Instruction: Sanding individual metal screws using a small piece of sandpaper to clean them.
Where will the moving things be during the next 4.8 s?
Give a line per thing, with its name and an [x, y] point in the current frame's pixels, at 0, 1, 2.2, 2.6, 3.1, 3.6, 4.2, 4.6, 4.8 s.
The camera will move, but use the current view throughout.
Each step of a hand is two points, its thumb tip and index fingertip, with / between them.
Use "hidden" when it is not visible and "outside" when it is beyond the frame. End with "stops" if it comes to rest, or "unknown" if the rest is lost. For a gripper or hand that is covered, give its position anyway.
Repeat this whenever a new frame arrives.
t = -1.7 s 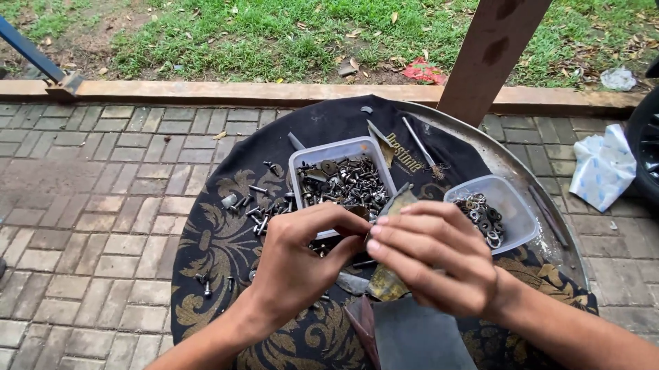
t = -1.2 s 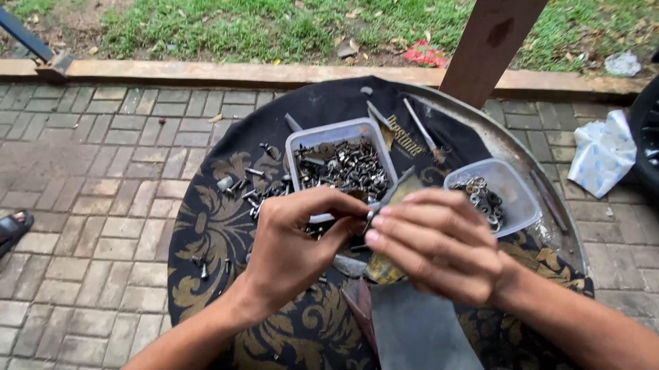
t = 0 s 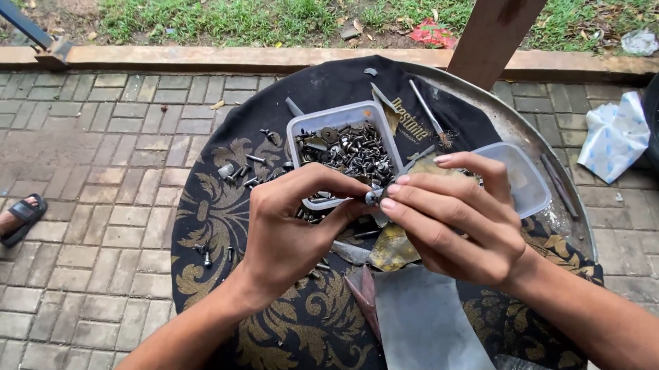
small yellow-backed sandpaper piece: [420, 175] [417, 186] [435, 172] [437, 174] [431, 176] [424, 183] stops
left hand: [372, 203]/[365, 193] [379, 218]/[378, 205] [376, 217]/[378, 200] [371, 211]/[373, 197] [375, 215]/[372, 200] [370, 211]/[375, 198] [374, 214]/[378, 200] stops
right hand: [399, 219]/[383, 206] [394, 238]/[378, 222] [417, 223]/[396, 206] [428, 224]/[400, 203] [417, 227]/[394, 211] [416, 231]/[392, 211] [406, 228]/[392, 212] stops

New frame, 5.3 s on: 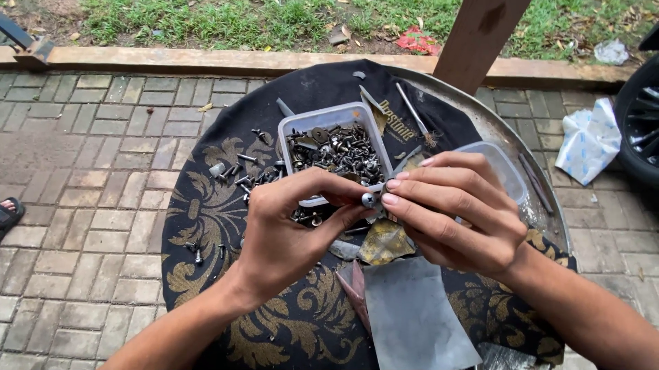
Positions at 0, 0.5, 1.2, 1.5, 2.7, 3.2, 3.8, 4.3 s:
small yellow-backed sandpaper piece: [407, 173] [394, 196] [395, 196] [402, 191] [413, 186] [416, 183] [411, 192] [409, 195]
right hand: [395, 216]/[384, 201] [380, 223]/[369, 219] [379, 221]/[370, 216] [386, 223]/[369, 220] [395, 214]/[375, 212] [404, 220]/[377, 209] [376, 228]/[368, 226] [378, 235]/[364, 235]

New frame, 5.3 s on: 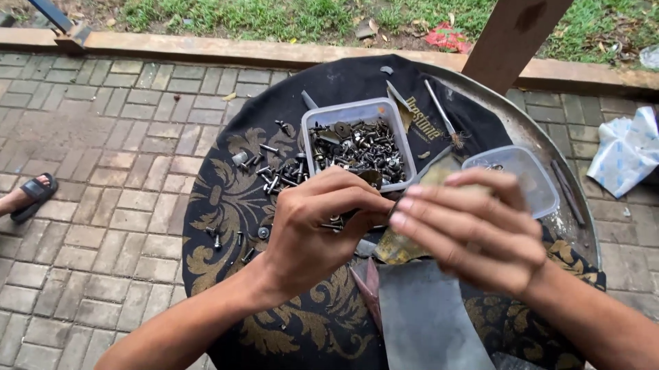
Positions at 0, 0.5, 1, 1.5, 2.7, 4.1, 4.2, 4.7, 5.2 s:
small yellow-backed sandpaper piece: [426, 198] [428, 201] [449, 160] [433, 200] [438, 193] [436, 184] [438, 186] [433, 192] [431, 195]
right hand: [401, 229]/[393, 224] [397, 248]/[380, 246] [443, 190]/[420, 185] [424, 246]/[394, 226] [399, 230]/[387, 229] [414, 222]/[399, 212] [412, 211]/[403, 206] [409, 226]/[398, 214] [406, 246]/[392, 233]

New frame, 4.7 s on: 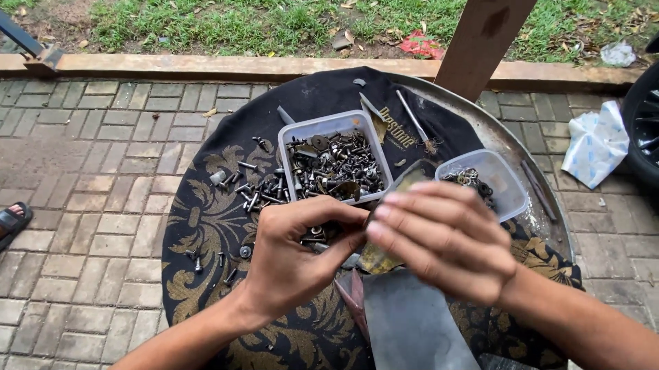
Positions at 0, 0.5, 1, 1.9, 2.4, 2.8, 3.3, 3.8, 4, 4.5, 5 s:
right hand: [381, 239]/[369, 228] [380, 260]/[365, 247] [378, 249]/[363, 244] [405, 271]/[376, 244] [385, 249]/[369, 247] [384, 255]/[367, 251] [383, 243]/[375, 237] [382, 243]/[378, 236] [380, 239]/[376, 236] [375, 262]/[365, 260] [375, 253]/[370, 250]

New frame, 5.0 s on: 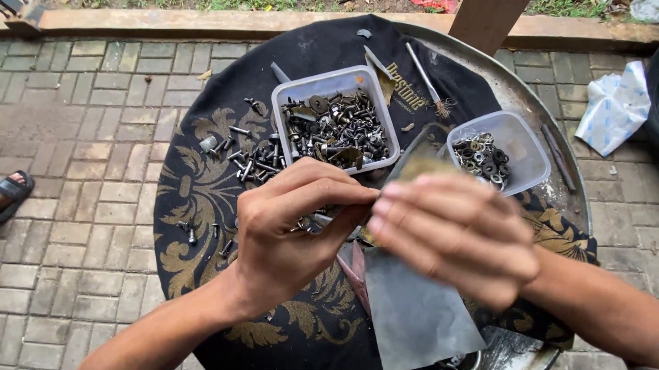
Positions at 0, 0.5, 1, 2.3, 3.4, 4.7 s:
small yellow-backed sandpaper piece: [412, 177] [413, 174] [407, 180] [415, 184] [402, 194] [422, 191]
left hand: [372, 200]/[375, 193] [378, 203]/[374, 198] [374, 202]/[373, 200] [370, 211]/[379, 204] [365, 209]/[375, 207] [379, 223]/[386, 214]
right hand: [376, 227]/[371, 224] [403, 212]/[383, 203] [379, 235]/[368, 222] [389, 245]/[372, 238] [385, 260]/[367, 250] [387, 252]/[384, 250]

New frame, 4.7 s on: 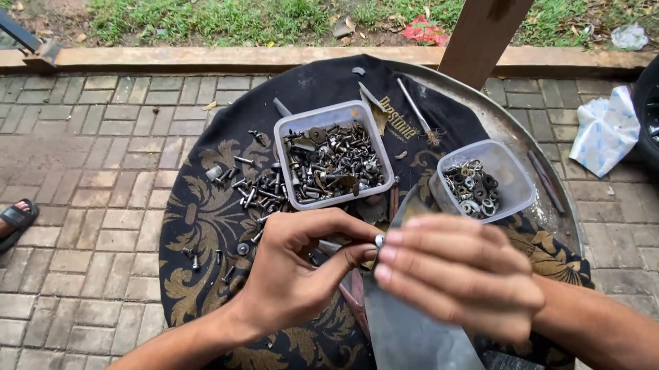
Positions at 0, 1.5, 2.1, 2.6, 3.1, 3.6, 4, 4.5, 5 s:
silver round-head screw: [380, 241] hidden [367, 225] [359, 219] [380, 224] [376, 182] [374, 183] hidden hidden
small yellow-backed sandpaper piece: [412, 219] [403, 219] [433, 170] [416, 160] [452, 169] [419, 160] [436, 188] [372, 241] [375, 251]
left hand: [375, 249]/[381, 240] [369, 240]/[378, 236] [366, 234]/[375, 222] [364, 232]/[351, 208] [383, 239]/[385, 215] [372, 192]/[372, 180] [368, 189]/[371, 179] [363, 197]/[371, 197] [361, 201]/[371, 201]
right hand: [383, 277]/[379, 274] [381, 286]/[370, 278] [445, 193]/[427, 188] [427, 192]/[416, 183] [478, 180]/[464, 127] [458, 156]/[432, 127] [418, 187]/[406, 162] [394, 248]/[375, 229] [386, 260]/[373, 234]

